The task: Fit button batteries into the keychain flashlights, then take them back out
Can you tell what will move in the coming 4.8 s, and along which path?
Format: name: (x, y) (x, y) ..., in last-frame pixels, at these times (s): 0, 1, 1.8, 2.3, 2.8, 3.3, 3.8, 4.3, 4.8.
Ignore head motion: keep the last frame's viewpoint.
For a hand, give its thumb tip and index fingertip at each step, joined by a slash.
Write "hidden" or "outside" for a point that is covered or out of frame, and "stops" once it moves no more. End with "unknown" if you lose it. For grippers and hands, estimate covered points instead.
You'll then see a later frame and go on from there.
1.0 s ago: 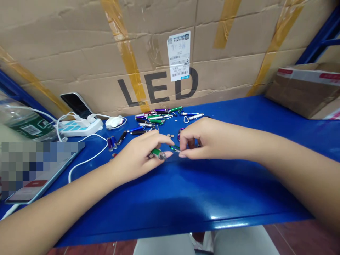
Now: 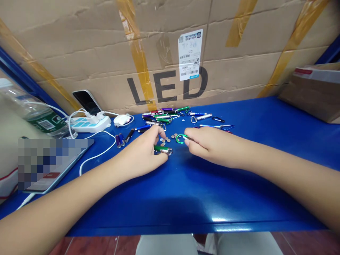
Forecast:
green keychain flashlight: (162, 149) (163, 143) (166, 141) (163, 137) (144, 123) (131, 127) stops
green carabiner clip: (182, 139) (179, 132) (181, 130) (180, 130) (161, 126) hidden hidden hidden hidden
black keychain flashlight: (129, 136) (129, 136) (129, 136) (129, 136) (134, 132) (140, 127) (146, 122) (158, 140) (159, 141)
left hand: (168, 150)/(165, 140) (175, 144)/(171, 153) (177, 140)/(173, 150) (173, 134)/(172, 143) (144, 124)/(146, 117) (133, 132)/(127, 136) (151, 127)/(149, 112) (165, 145)/(165, 141) (164, 144)/(170, 133)
right hand: (185, 141)/(195, 146) (182, 136)/(185, 137) (182, 135)/(187, 140) (180, 135)/(191, 142) (189, 131)/(190, 131) (191, 134)/(192, 136) (185, 140)/(182, 140) (195, 140)/(199, 142) (194, 141)/(191, 143)

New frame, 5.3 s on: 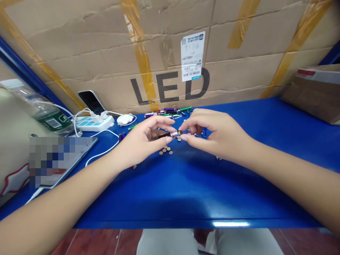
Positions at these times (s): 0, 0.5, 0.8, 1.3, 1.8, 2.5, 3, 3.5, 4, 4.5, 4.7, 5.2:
silver button battery: (171, 152) (171, 152) (171, 152) (171, 152) (171, 152) (171, 152) (171, 152) (171, 152) (171, 152) (175, 156) (175, 136) (176, 137)
right hand: (183, 135)/(181, 134) (183, 138)/(178, 136) (186, 136)/(180, 136) (185, 134)/(182, 134) (183, 142)/(182, 142) (179, 136)/(180, 130) (175, 156)/(175, 159) (179, 153)/(177, 153) (182, 151)/(178, 156) (179, 153)/(176, 156) (177, 136)/(179, 139) (177, 130)/(179, 128)

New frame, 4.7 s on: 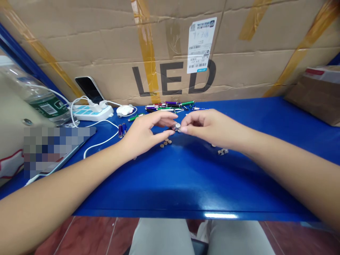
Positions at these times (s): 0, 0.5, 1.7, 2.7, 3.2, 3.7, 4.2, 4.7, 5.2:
black keychain flashlight: (173, 127) (174, 130) (173, 129) (178, 138) (176, 136) (179, 130) (173, 125) (178, 130) (174, 129)
silver flashlight end cap: hidden hidden hidden (187, 133) (185, 131) (184, 129) (183, 124) (185, 129) (188, 138)
left hand: (173, 134)/(177, 118) (175, 135)/(179, 120) (176, 135)/(180, 119) (179, 144)/(185, 128) (179, 141)/(184, 127) (175, 136)/(188, 133) (175, 129)/(181, 121) (175, 136)/(185, 132) (177, 133)/(183, 127)
right hand: (180, 128)/(181, 132) (180, 122)/(182, 121) (181, 128)/(178, 126) (194, 132)/(193, 134) (192, 133)/(189, 134) (187, 129)/(192, 137) (186, 126)/(187, 130) (189, 131)/(191, 143) (185, 130)/(192, 143)

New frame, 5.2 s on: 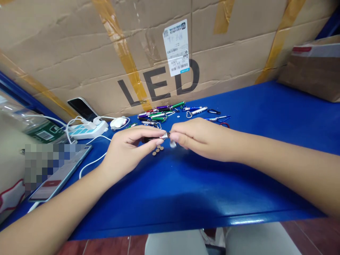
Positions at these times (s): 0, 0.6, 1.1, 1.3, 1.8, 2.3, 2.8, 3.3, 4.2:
black carabiner clip: (214, 111) (214, 111) (214, 111) (214, 111) (214, 111) (214, 111) (214, 111) (214, 111) (219, 106)
silver flashlight end cap: (173, 144) (178, 171) (175, 140) (173, 139) (169, 134) (169, 133) (169, 134) (168, 133) (163, 130)
left hand: (163, 140)/(167, 134) (163, 138)/(166, 125) (166, 145)/(168, 136) (167, 145)/(169, 140) (165, 141)/(167, 135) (164, 138)/(166, 133) (161, 144)/(171, 144) (164, 139)/(166, 133) (156, 135)/(164, 125)
right hand: (168, 137)/(179, 148) (183, 173)/(182, 173) (180, 143)/(179, 143) (178, 141)/(178, 143) (172, 135)/(175, 140) (168, 131)/(180, 139) (167, 128)/(175, 144) (170, 133)/(182, 142) (213, 114)/(214, 113)

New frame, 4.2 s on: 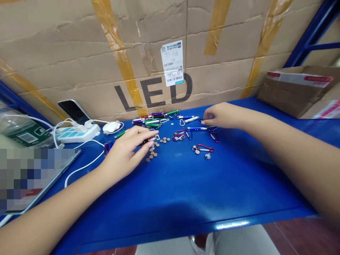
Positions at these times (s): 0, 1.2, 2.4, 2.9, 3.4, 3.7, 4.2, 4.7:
black keychain flashlight: (149, 140) (148, 149) (145, 151) (149, 150) (147, 150) (148, 147) (144, 134) (127, 132)
black carabiner clip: (209, 117) (160, 144) (154, 145) (165, 137) (164, 138) (163, 136) (160, 130) hidden
silver flashlight end cap: (157, 137) (157, 148) (157, 151) (163, 144) (162, 144) (160, 141) (153, 130) hidden
left hand: (151, 141)/(159, 132) (154, 146)/(160, 146) (154, 147)/(160, 145) (161, 151)/(167, 147) (164, 150)/(164, 158) (165, 144)/(167, 150) (155, 132)/(155, 140) (130, 133)/(134, 129)
right hand: (204, 123)/(205, 122) (166, 145)/(167, 146) (159, 150)/(177, 161) (170, 140)/(177, 143) (170, 141)/(177, 139) (170, 138)/(177, 136) (166, 137)/(172, 131) (181, 130)/(180, 114)

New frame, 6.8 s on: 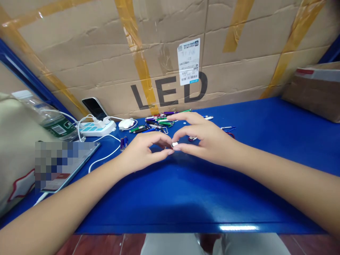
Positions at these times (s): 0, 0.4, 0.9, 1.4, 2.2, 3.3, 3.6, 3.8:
red keychain flashlight: (168, 146) (168, 146) (165, 141) (162, 141) (161, 137) (166, 138) stops
left hand: (173, 152)/(174, 147) (171, 150)/(173, 145) (168, 144)/(170, 139) (167, 143)/(168, 140) (166, 139)/(165, 138) (167, 140)/(169, 137) stops
right hand: (175, 146)/(174, 146) (175, 147)/(171, 145) (183, 134)/(178, 133) (175, 145)/(170, 141) (173, 143)/(167, 139) (183, 140)/(175, 138) (184, 140)/(181, 139) (185, 140)/(183, 141)

